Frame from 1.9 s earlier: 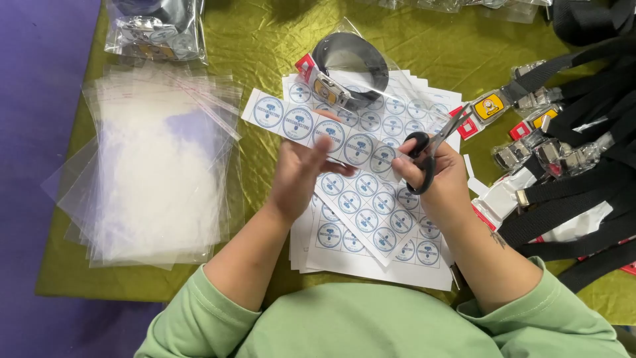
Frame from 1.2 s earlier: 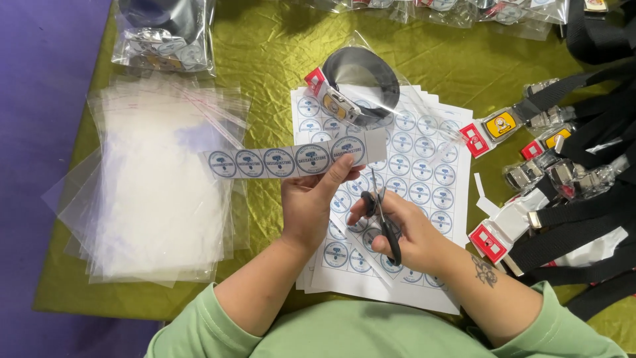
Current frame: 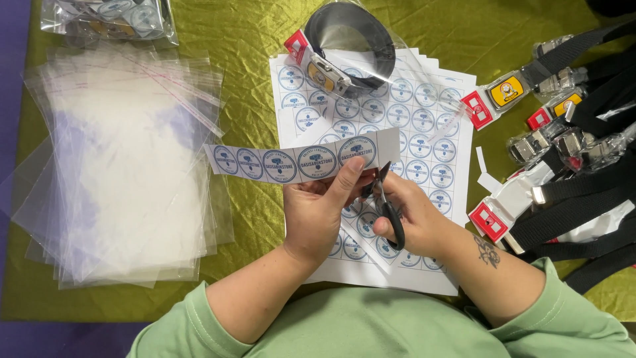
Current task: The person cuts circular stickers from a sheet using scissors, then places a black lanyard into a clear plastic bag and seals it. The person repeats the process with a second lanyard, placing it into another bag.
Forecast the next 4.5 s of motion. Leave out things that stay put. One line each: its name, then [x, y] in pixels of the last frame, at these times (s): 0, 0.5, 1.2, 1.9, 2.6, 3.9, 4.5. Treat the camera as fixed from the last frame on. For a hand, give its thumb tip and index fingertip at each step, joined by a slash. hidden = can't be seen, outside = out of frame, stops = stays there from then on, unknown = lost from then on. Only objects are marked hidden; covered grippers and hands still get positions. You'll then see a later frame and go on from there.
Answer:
black-handled scissors: [382, 194] [383, 193] [380, 189] [379, 186] [384, 184] [446, 167] [374, 205]
strip of round blue stickers: [308, 162] [310, 164] [307, 162] [306, 164] [311, 165] [338, 160] [289, 151]
left hand: [363, 168]/[353, 144] [365, 170]/[354, 144] [357, 165]/[345, 139] [360, 172]/[346, 144] [368, 173]/[355, 141] [377, 170]/[363, 144] [332, 161]/[330, 148]
right hand: [367, 227]/[348, 188] [366, 223]/[349, 188] [365, 218]/[357, 201] [358, 210]/[358, 208] [362, 205]/[363, 200] [401, 171]/[408, 173] [351, 244]/[358, 221]

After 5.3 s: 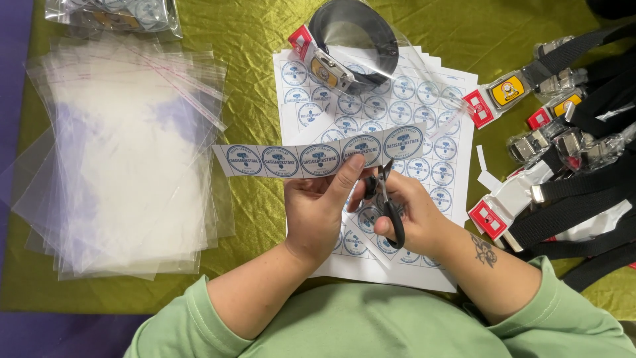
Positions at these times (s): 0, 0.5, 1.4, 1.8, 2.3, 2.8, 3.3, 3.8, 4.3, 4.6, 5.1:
black-handled scissors: [386, 194] [386, 193] [380, 188] [377, 186] [380, 187] [383, 185] [381, 181] [393, 184] [385, 200] [390, 213] [390, 213]
strip of round blue stickers: [319, 158] [321, 160] [316, 162] [315, 165] [317, 168] [320, 172] [319, 168] [271, 131] [320, 139] [330, 146] [330, 148]
single round blue sticker: hidden hidden hidden hidden hidden hidden hidden hidden hidden [399, 158] [459, 144]
left hand: [358, 175]/[350, 153] [358, 176]/[354, 160] [351, 173]/[343, 146] [354, 168]/[352, 148] [354, 170]/[351, 154] [365, 173]/[362, 171] [365, 170]/[356, 155] [322, 135]/[315, 122] [364, 157]/[354, 144] [372, 162]/[364, 150] [384, 163]/[393, 212]
right hand: [370, 231]/[351, 195] [372, 229]/[352, 194] [359, 214]/[359, 203] [357, 214]/[360, 207] [358, 221]/[360, 208] [359, 213]/[362, 204] [360, 206]/[365, 206] [416, 200]/[416, 182] [403, 205]/[408, 200] [409, 169]/[407, 169] [469, 149]/[473, 157]

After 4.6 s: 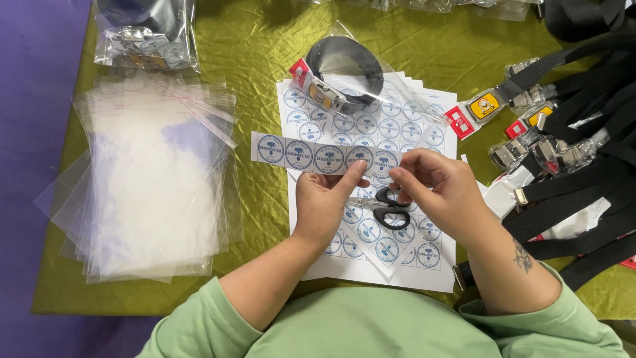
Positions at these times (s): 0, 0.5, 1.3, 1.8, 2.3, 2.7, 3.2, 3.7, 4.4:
strip of round blue stickers: [327, 158] [293, 170] stops
coiled black belt in clear plastic bag: [343, 76] [343, 76] [343, 76] [343, 76] [343, 76] [343, 76] [343, 76] [343, 76] [374, 78]
single round blue sticker: [386, 164] [440, 151] [365, 103] [336, 108] [332, 109] [329, 111] [328, 110] hidden hidden
left hand: [363, 168]/[356, 160] [372, 168]/[384, 211] [393, 205]/[388, 201] [393, 208]/[390, 204] [393, 208]/[391, 205] [394, 208]/[391, 205] [392, 203]/[390, 200] [352, 158]/[352, 149] [350, 150]/[330, 117]
right hand: [395, 173]/[394, 173] [449, 155]/[454, 163] [373, 113]/[371, 113] [347, 110]/[346, 109] [342, 111]/[343, 109] [341, 117]/[342, 117] [356, 114]/[352, 114] [446, 154]/[389, 133] [464, 125]/[461, 133]

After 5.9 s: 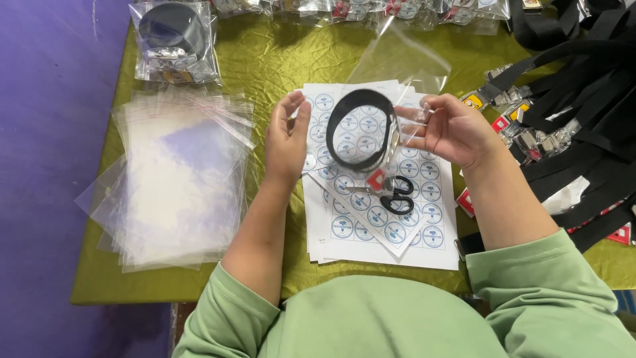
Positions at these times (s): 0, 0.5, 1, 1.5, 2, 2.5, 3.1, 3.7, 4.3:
coiled black belt in clear plastic bag: [365, 131] [354, 170] [353, 164] [355, 167] [354, 168] [356, 168] [363, 162] [373, 122] [347, 134]
left hand: [304, 102]/[301, 94] [323, 124]/[326, 127] [314, 116]/[314, 119] [313, 113]/[307, 104] [307, 113]/[312, 105] [310, 112]/[313, 112] [311, 111]/[321, 113] [277, 120]/[333, 95] [306, 115]/[333, 108]
right hand: [431, 101]/[428, 109] [405, 117]/[402, 129] [400, 118]/[399, 122] [400, 118]/[407, 115] [400, 123]/[399, 110] [405, 120]/[403, 113] [417, 111]/[415, 113] [434, 114]/[432, 111] [422, 110]/[393, 114]

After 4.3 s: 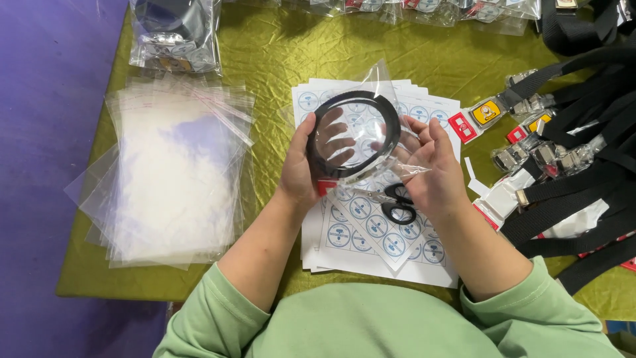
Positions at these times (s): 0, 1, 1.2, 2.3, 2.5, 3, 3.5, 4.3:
coiled black belt in clear plastic bag: [354, 136] [355, 137] [355, 138] [396, 94] [399, 82] [333, 46] [269, 30] [259, 32]
left hand: [309, 117]/[339, 110] [309, 120]/[336, 120] [319, 118]/[337, 119] [337, 135]/[338, 113] [359, 158]/[341, 128] stops
right hand: [436, 120]/[404, 120] [432, 129]/[387, 125] [391, 141]/[383, 129] [431, 115]/[420, 114] [433, 100]/[422, 103] [359, 48]/[362, 55] [289, 30]/[292, 39] [278, 34]/[288, 40]

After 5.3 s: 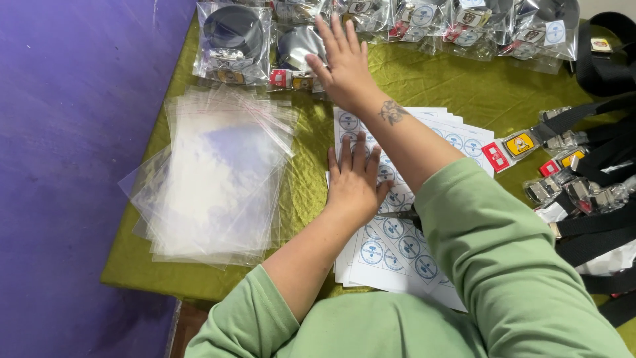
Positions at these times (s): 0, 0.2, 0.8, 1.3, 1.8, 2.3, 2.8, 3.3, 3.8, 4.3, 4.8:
black belt with silver picture buckle: [555, 114] [555, 114] [555, 114] [555, 114] [555, 114] [555, 114] [555, 114] [550, 124] [625, 74] [424, 184] [418, 182]
black belt with yellow buckle and red tag: [521, 144] [521, 144] [521, 144] [521, 144] [521, 144] [521, 144] [521, 144] [508, 143] [518, 143] stops
left hand: [390, 180]/[375, 146] [391, 181]/[376, 145] [395, 184]/[379, 146] [399, 183]/[381, 149] [403, 184]/[389, 157] [404, 185]/[391, 158] [403, 187]/[392, 160] [402, 186]/[391, 161] [407, 186]/[399, 156] [420, 185]/[421, 171] [406, 169]/[408, 170]
right hand: [308, 53]/[319, 17] [372, 17]/[363, 25] outside [606, 167]/[608, 142] [523, 192]/[550, 177] [568, 171]/[589, 153] [598, 129]/[591, 122] [575, 126]/[555, 107] outside [424, 193]/[436, 181] [438, 183]/[435, 182]

